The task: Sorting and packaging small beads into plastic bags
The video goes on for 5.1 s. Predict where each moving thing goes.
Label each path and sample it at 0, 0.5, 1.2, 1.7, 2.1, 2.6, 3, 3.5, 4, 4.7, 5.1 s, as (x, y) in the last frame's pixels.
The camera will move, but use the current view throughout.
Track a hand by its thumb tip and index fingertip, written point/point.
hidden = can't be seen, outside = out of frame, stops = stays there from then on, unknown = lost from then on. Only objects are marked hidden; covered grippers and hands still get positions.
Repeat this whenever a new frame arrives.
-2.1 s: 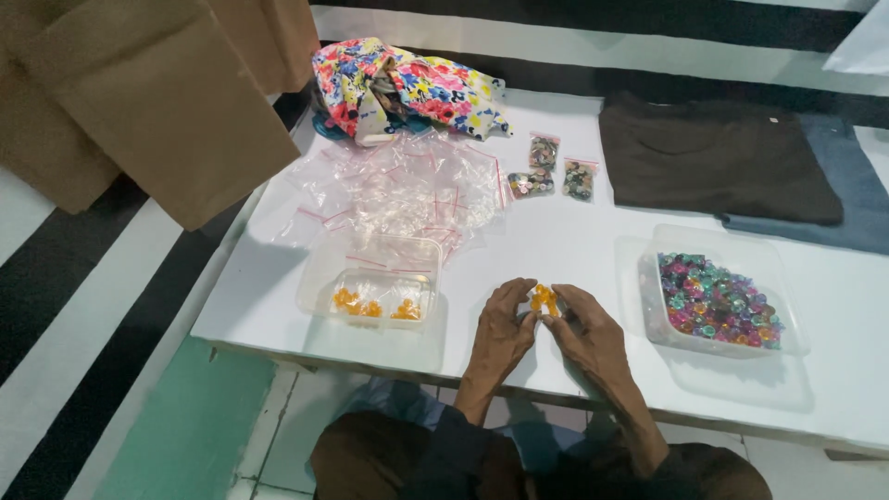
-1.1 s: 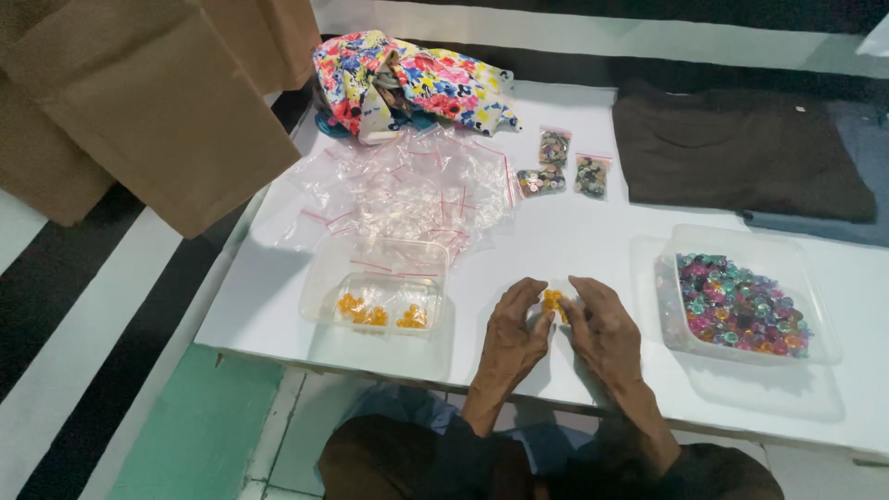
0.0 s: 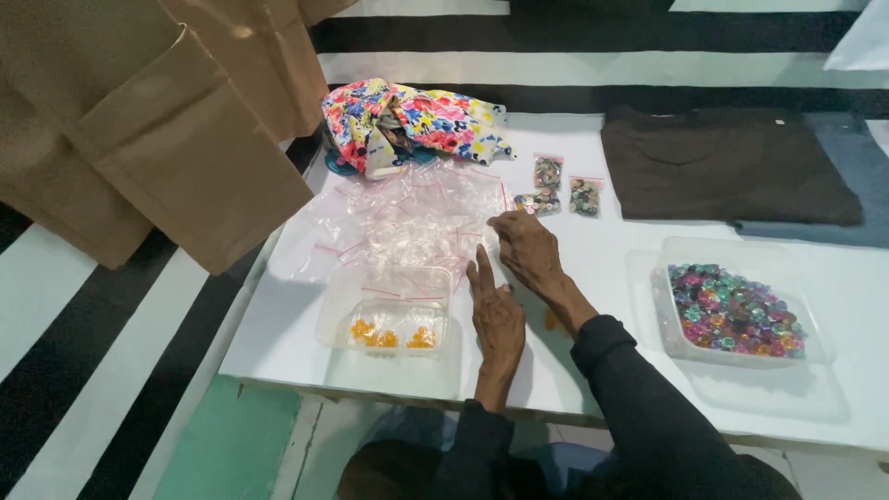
small clear zip bag: (486, 232) (539, 241) (586, 321) (600, 332) (598, 343) (598, 345) (589, 335) (611, 342) (602, 358) (530, 331) (548, 333)
left hand: (500, 287)/(477, 245) (541, 250)/(542, 242) (586, 325)/(580, 329) (608, 359)/(586, 303) (594, 343)/(541, 301) (597, 348)/(600, 354) (585, 352)/(593, 353) (606, 365)/(625, 343) (595, 376)/(598, 368) (526, 339)/(521, 326) (540, 326)/(542, 324)
right hand: (504, 230)/(490, 225) (559, 222)/(550, 211) (617, 306)/(611, 303) (633, 331)/(622, 328) (626, 350)/(625, 349) (620, 349)/(615, 345) (625, 369)/(601, 348) (637, 372)/(625, 368) (620, 368)/(608, 363) (574, 338)/(570, 319) (576, 332)/(572, 324)

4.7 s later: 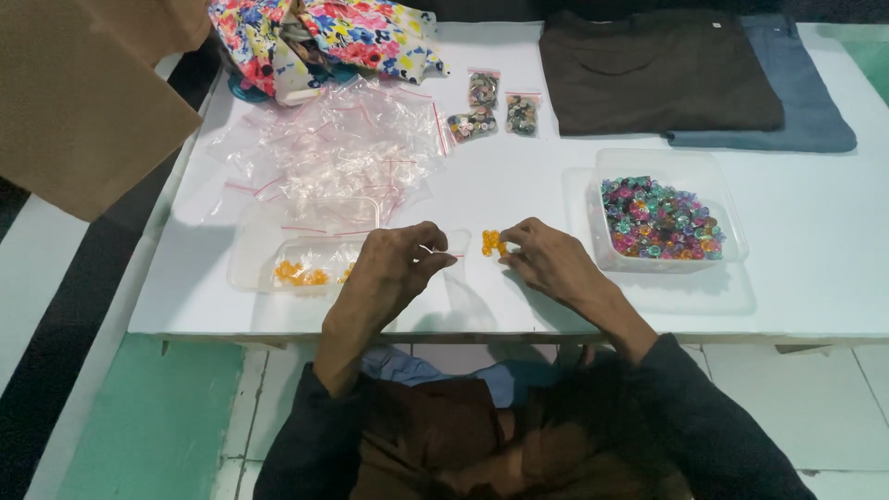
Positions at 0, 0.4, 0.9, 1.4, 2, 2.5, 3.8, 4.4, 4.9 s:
first bunch of orange beads: (492, 243) (494, 242) (487, 247) (491, 246) (487, 245) (482, 251) (470, 259) (463, 263) (458, 266)
small clear zip bag: (453, 256) (474, 256) (482, 258) (474, 259) (468, 257) stops
left hand: (450, 263)/(444, 251) (465, 250)/(467, 247) (475, 252)/(475, 247) (463, 255)/(458, 249) (453, 250)/(455, 246) (457, 253)/(455, 247) (455, 253)/(455, 246) (452, 252)/(448, 249) (447, 250)/(447, 245)
right hand: (506, 261)/(502, 242) (509, 256)/(506, 248) (490, 234)/(484, 220) (501, 225)/(492, 214) (509, 240)/(502, 231) (477, 234)/(469, 217) (494, 230)/(484, 220) (482, 223)/(468, 216) (489, 253)/(482, 245)

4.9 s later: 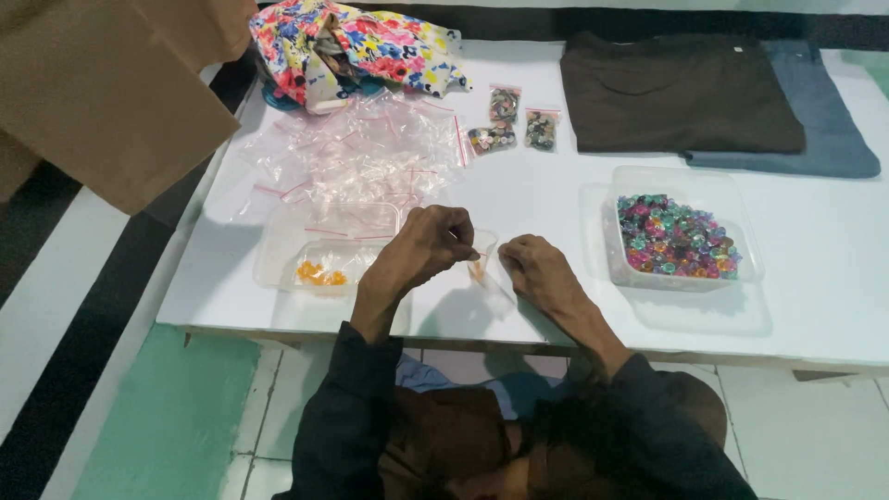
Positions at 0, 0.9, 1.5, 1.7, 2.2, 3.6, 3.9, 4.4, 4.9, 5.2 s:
first bunch of orange beads: (478, 271) (490, 282) (509, 289) (508, 296) (498, 291) hidden (332, 282) stops
small clear zip bag: (482, 264) (492, 270) (512, 278) (511, 283) (500, 277) (330, 264) stops
left hand: (468, 255)/(468, 250) (483, 261)/(479, 255) (525, 265)/(519, 254) (527, 264)/(522, 260) (516, 265)/(506, 247) (316, 269)/(323, 270) (309, 267)/(317, 269) (314, 272)/(314, 268) (308, 271)/(309, 265) (304, 271)/(308, 265)
right hand: (507, 262)/(500, 254) (489, 271)/(514, 225) (538, 265)/(527, 245) (532, 261)/(521, 255) (517, 250)/(512, 247) (335, 271)/(332, 257) (326, 274)/(333, 255) (326, 264)/(331, 266) (335, 273)/(337, 264) (339, 257)/(338, 249)

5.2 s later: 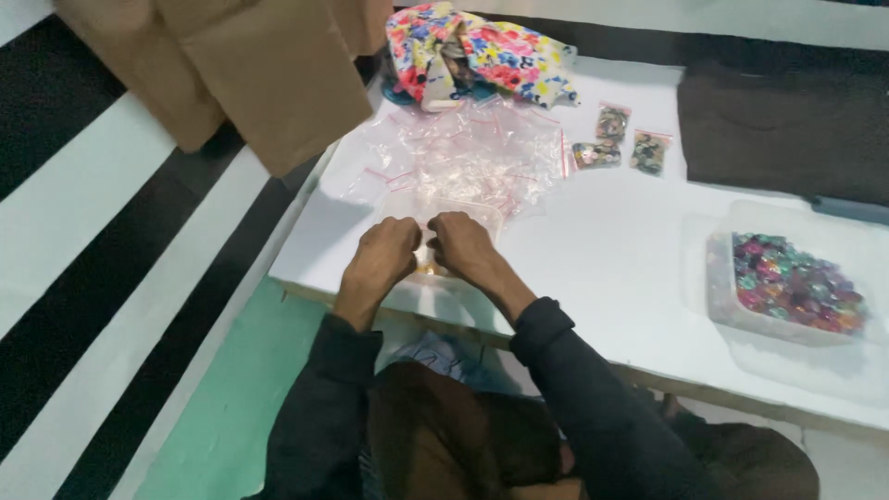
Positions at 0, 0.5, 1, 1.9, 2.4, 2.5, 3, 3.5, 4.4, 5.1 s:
left hand: (408, 254)/(411, 249) (517, 254)/(521, 251) (741, 294)/(762, 285) (773, 282)/(775, 289) (790, 281)/(801, 275) (792, 280)/(795, 274) (795, 295)/(808, 294) (804, 294)/(814, 290) (806, 298)/(818, 289) (806, 295)/(826, 282)
right hand: (436, 247)/(435, 239) (530, 221)/(523, 215) (823, 265)/(807, 253) (855, 287)/(824, 280) (860, 304)/(846, 296) (823, 310)/(815, 296) (871, 294)/(857, 280) (883, 295)/(861, 279) (839, 296)/(819, 291) (828, 302)/(814, 283)

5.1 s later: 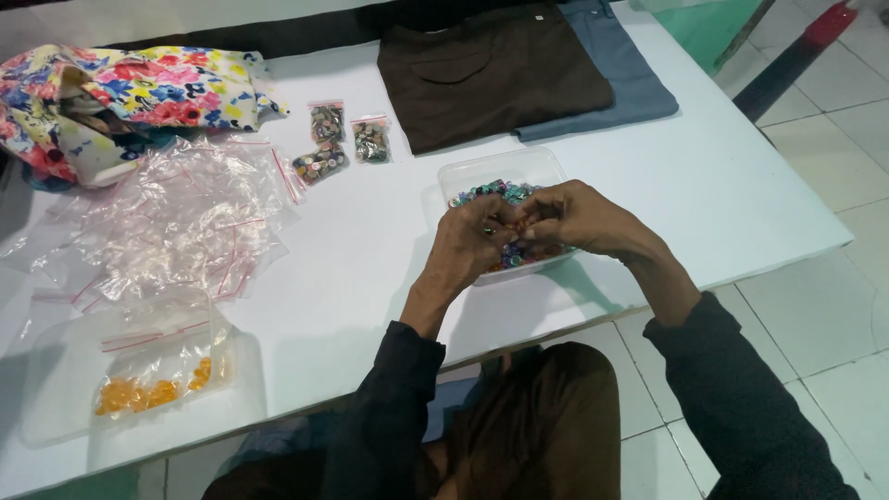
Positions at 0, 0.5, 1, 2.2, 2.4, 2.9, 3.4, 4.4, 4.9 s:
second bunch of orange beads: (522, 224) (521, 223) (525, 222) (518, 217) (478, 233) (380, 274) (367, 288) (368, 288) (377, 286)
left hand: (514, 236)/(519, 220) (515, 233)/(520, 217) (511, 230)/(520, 215) (512, 228)/(518, 216) (513, 224)/(514, 214) (373, 276)/(367, 270) (364, 296)/(360, 289) (368, 301)/(366, 288) (370, 301)/(362, 280)
right hand: (523, 239)/(512, 224) (531, 222)/(510, 220) (528, 204)/(514, 222) (531, 219)/(516, 209) (522, 210)/(514, 195) (389, 282)/(377, 273) (373, 294)/(367, 278) (376, 298)/(366, 270) (381, 293)/(377, 264)

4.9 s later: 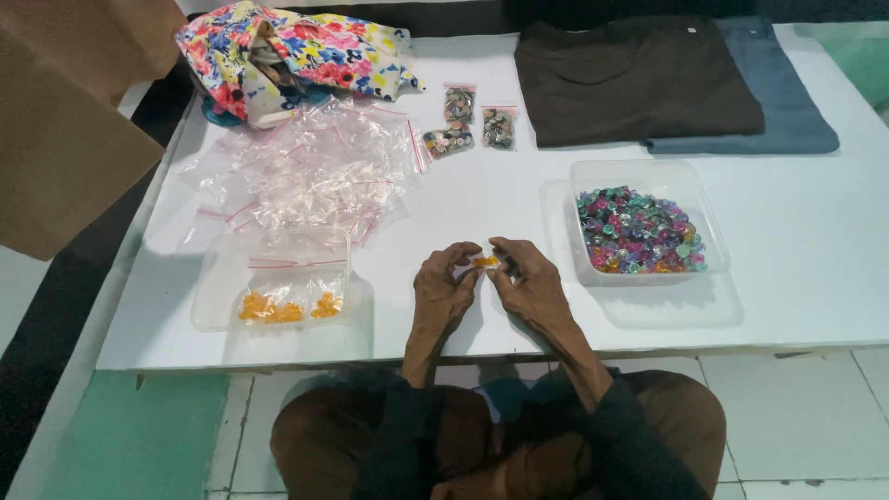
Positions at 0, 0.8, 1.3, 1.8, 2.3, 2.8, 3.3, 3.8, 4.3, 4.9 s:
left hand: (480, 273)/(477, 252) (478, 270)/(475, 252) (476, 271)/(476, 252) (478, 269)/(479, 254) (481, 272)/(480, 254) (478, 255)/(476, 239) (599, 259)/(615, 255) (600, 240)/(607, 244) (604, 229)/(620, 223) (605, 239)/(614, 230)
right hand: (492, 268)/(494, 241) (498, 261)/(490, 238) (497, 264)/(488, 240) (492, 268)/(491, 239) (497, 267)/(492, 239) (503, 276)/(501, 253) (694, 244)/(680, 231) (676, 233)/(663, 221) (679, 223)/(661, 213) (686, 201)/(675, 193)

